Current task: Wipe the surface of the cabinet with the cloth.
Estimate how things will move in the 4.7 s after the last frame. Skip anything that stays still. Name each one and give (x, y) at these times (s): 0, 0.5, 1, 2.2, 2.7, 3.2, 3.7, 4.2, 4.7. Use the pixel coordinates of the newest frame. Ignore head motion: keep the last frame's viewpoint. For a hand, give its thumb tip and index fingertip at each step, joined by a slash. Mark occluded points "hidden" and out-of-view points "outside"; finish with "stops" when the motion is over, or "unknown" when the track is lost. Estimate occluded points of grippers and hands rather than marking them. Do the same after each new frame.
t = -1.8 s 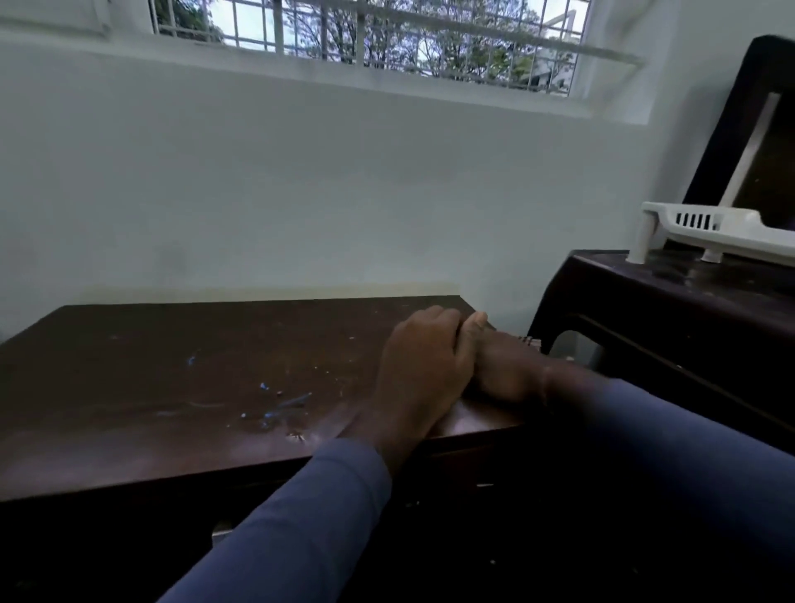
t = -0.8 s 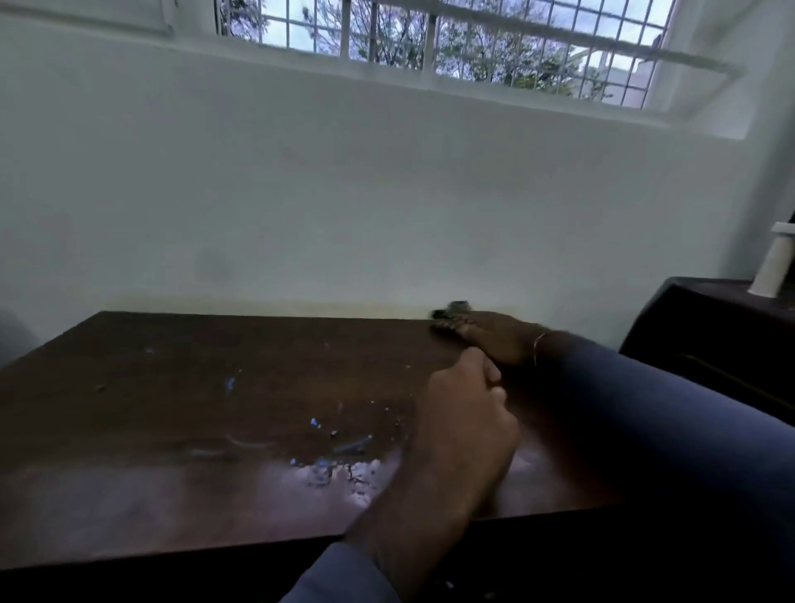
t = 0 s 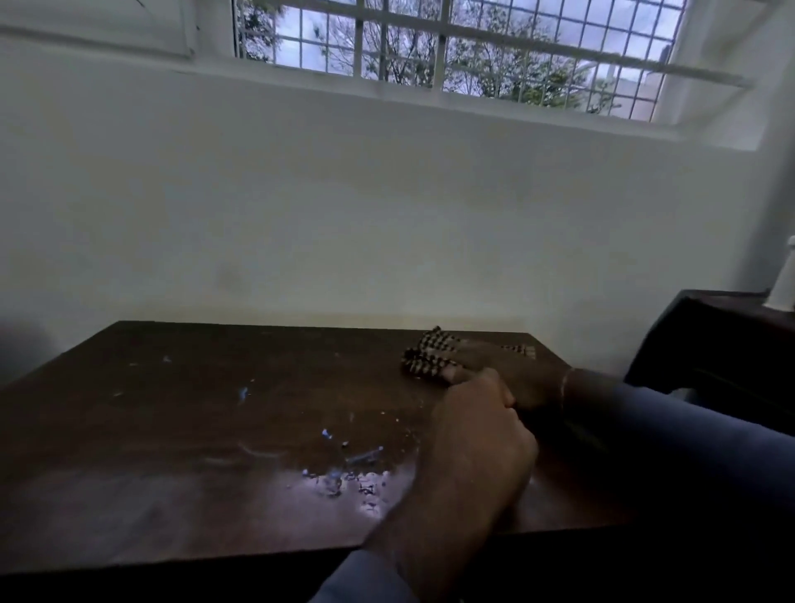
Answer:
checkered cloth: (434, 356) (466, 336) (420, 384) (382, 383) (337, 430) (216, 548) (436, 405) (377, 377) (454, 369)
left hand: (506, 403)/(511, 392) (504, 410)/(510, 386) (374, 304)/(373, 382) (176, 349)/(205, 393) (176, 355)/(203, 398) (184, 354)/(209, 398) (190, 356)/(220, 400) (186, 361)/(212, 407) (205, 359)/(229, 402)
right hand: (461, 366)/(446, 345) (483, 361)/(482, 346) (433, 386)/(418, 362) (366, 398)/(371, 379) (348, 438)/(340, 417) (270, 552)/(242, 543) (440, 343)/(418, 334) (387, 327)/(373, 351) (450, 365)/(463, 367)

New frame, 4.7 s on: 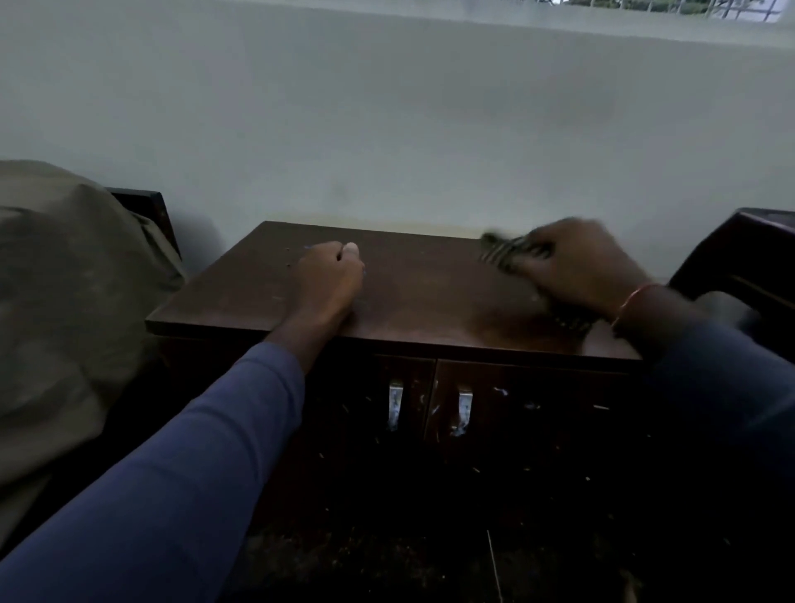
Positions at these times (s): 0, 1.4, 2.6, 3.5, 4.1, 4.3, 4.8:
checkered cloth: (515, 255) (495, 285) (499, 277) (447, 258) (506, 273) (555, 265) (429, 303)
left hand: (352, 240)/(362, 270) (392, 261)/(377, 277) (465, 234)/(458, 202) (491, 280)/(467, 294) (490, 290)/(458, 299) (488, 290)/(455, 301) (403, 261)/(378, 281)
right hand: (513, 251)/(522, 255) (493, 283)/(505, 278) (474, 272)/(479, 252) (465, 268)/(451, 256) (511, 267)/(505, 255) (542, 260)/(550, 250) (426, 301)/(419, 269)

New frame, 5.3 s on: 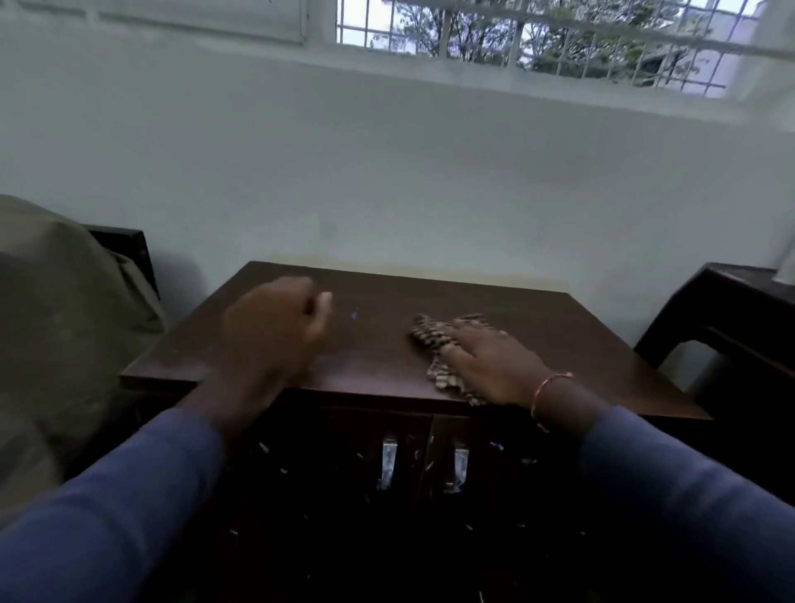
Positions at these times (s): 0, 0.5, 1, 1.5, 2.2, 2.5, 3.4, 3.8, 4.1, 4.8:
checkered cloth: (442, 348) (411, 342) (342, 357) (206, 366) (362, 330) (385, 311) (425, 293) (489, 289) (505, 292) (549, 303)
left hand: (330, 296)/(304, 319) (246, 297)/(193, 307) (232, 290)/(195, 300) (113, 209)/(158, 276) (258, 247)/(259, 299) (285, 273)/(289, 323) (313, 283)/(300, 330) (411, 303)/(390, 344) (464, 311)/(442, 349) (463, 313)/(441, 350)
right hand: (443, 345)/(433, 322) (401, 349)/(408, 327) (337, 347)/(330, 325) (189, 354)/(186, 327) (350, 328)/(349, 312) (378, 308)/(376, 298) (425, 295)/(423, 294) (488, 284)/(483, 283) (500, 293)/(502, 289) (557, 302)/(553, 298)

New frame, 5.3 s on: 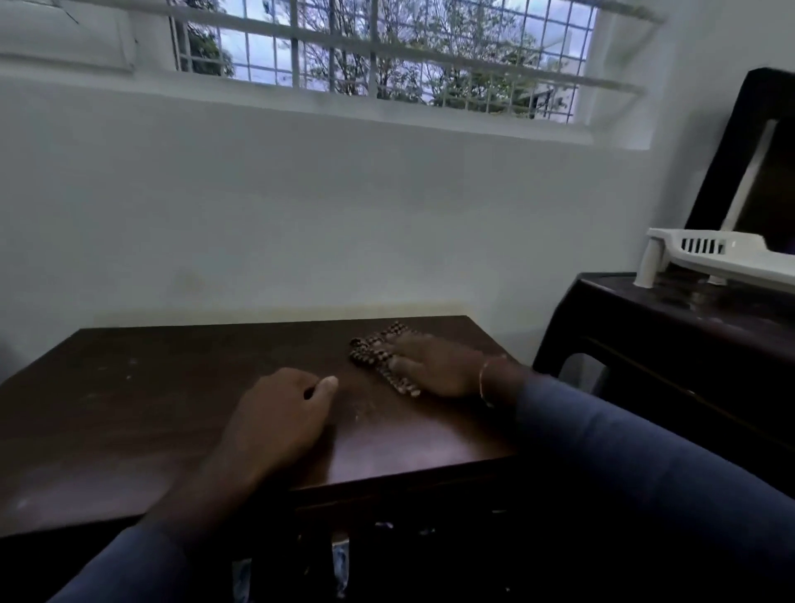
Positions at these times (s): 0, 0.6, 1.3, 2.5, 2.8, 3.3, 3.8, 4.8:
checkered cloth: (383, 356) (487, 380) (479, 374) (110, 451) (43, 447) (15, 406) (115, 374) (71, 351)
left hand: (334, 367)/(317, 413) (331, 370)/(309, 415) (322, 370)/(303, 414) (20, 361)/(27, 406) outside outside (24, 350)/(53, 381) (69, 357)/(79, 398)
right hand: (394, 358)/(382, 341) (491, 380)/(488, 374) (485, 354)/(493, 363) (57, 482)/(82, 422) outside/(9, 420) outside (104, 375)/(87, 379) (82, 392)/(73, 380)

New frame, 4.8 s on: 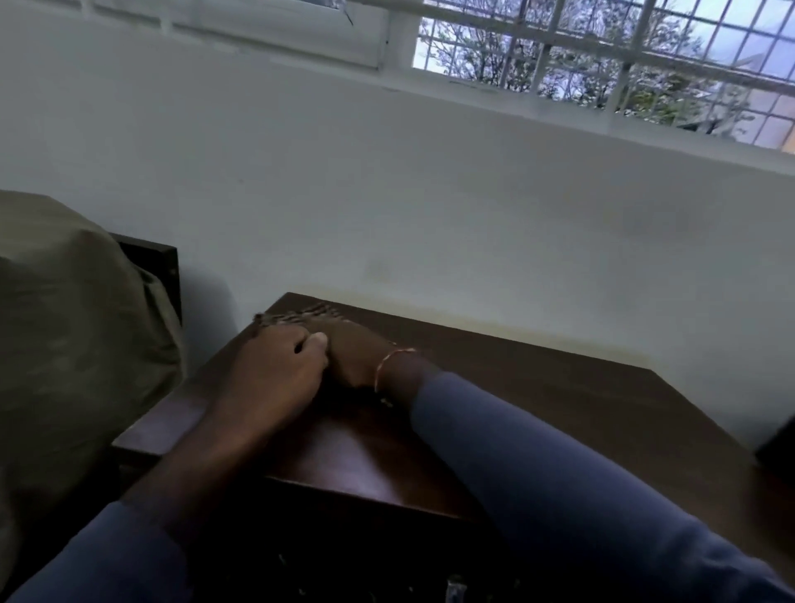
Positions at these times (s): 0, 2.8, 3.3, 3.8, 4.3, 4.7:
checkered cloth: (302, 315) hidden hidden (255, 315) (310, 353) (260, 408)
left hand: (321, 324)/(319, 363) (246, 310)/(250, 333) unknown

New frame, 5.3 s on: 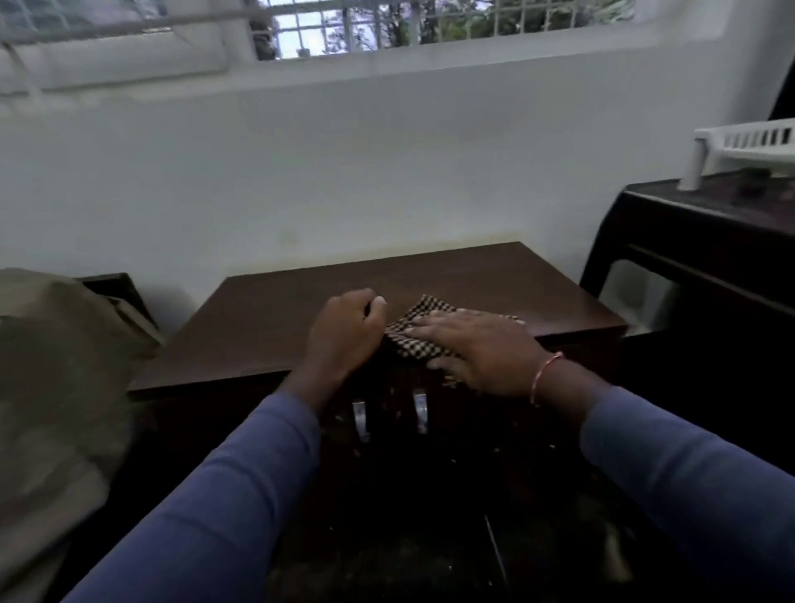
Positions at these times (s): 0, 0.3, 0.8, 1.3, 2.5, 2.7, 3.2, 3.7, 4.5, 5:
checkered cloth: (421, 329) (532, 313) (500, 255) (521, 268) (307, 292) (446, 254) (343, 273) (172, 391) (503, 347) (618, 370)
left hand: (381, 295)/(367, 324) (432, 301)/(413, 323) (448, 301)/(430, 318) (450, 304)/(430, 319) (167, 270)/(180, 296) (245, 330)/(247, 333) (113, 296)/(159, 296) (41, 388)/(94, 391) (339, 462)/(349, 475) (423, 470)/(436, 483)
right hand: (427, 359)/(406, 324) (538, 328)/(527, 299) (495, 254)/(501, 250) (523, 268)/(524, 264) (316, 256)/(303, 258) (442, 237)/(439, 248) (317, 278)/(337, 270) (179, 417)/(165, 400) (518, 364)/(509, 347) (628, 376)/(617, 369)

